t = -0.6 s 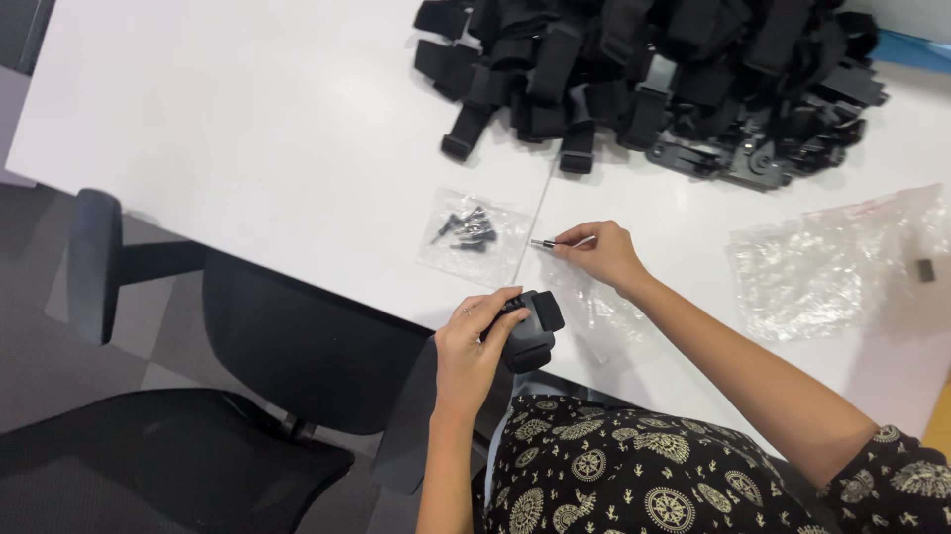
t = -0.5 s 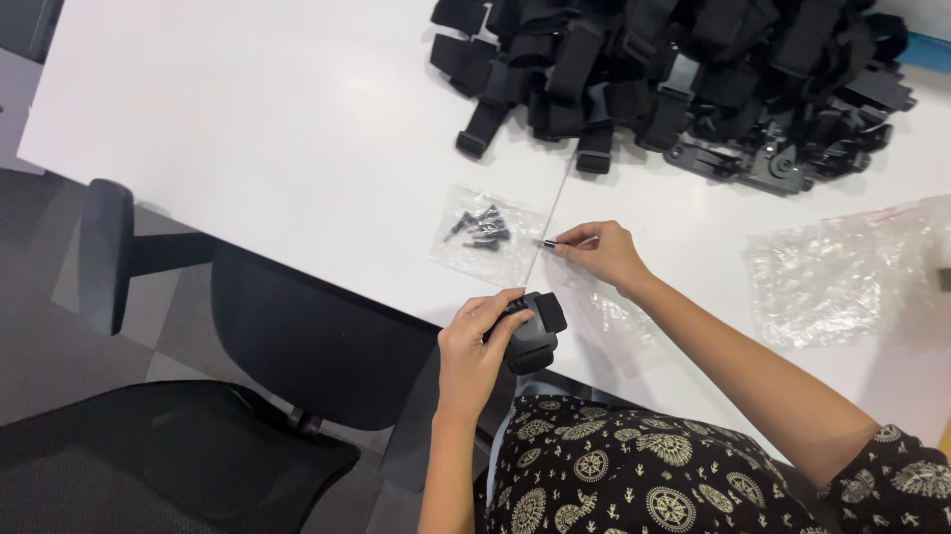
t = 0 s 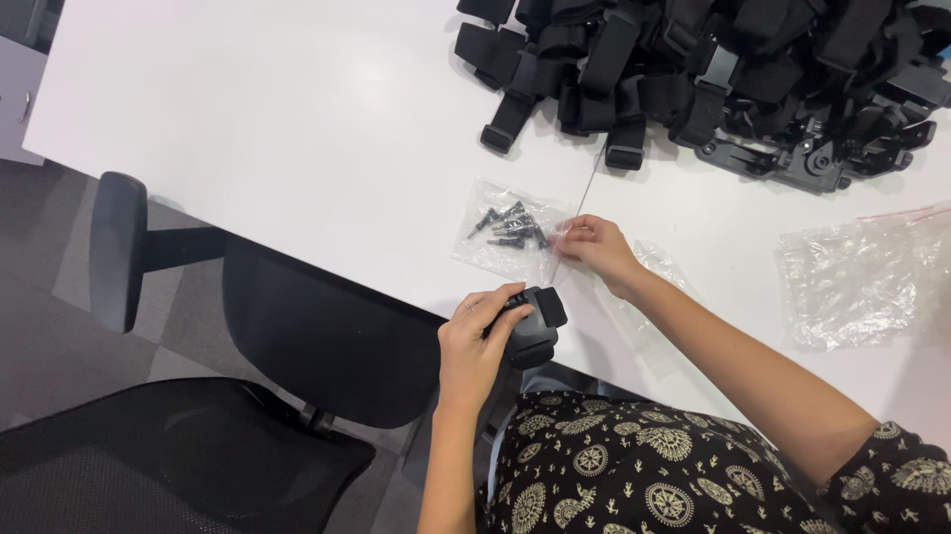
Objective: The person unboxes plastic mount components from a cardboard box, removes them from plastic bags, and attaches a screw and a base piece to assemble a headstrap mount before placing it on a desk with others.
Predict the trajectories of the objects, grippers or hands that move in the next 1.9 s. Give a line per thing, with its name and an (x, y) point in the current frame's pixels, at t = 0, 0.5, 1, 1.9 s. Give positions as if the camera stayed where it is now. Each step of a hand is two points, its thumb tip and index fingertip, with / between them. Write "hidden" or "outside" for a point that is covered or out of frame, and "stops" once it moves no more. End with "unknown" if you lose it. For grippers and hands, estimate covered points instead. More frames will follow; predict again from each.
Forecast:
black headstrap mount: (530, 326) (553, 307) (665, 304) (738, 139)
left hand: (525, 310)/(515, 284) (549, 293)/(544, 264) (671, 295)/(674, 263) (685, 143)/(651, 127)
right hand: (560, 245)/(560, 231) (593, 244)/(568, 255) (661, 308)/(659, 291) (834, 131)/(842, 124)

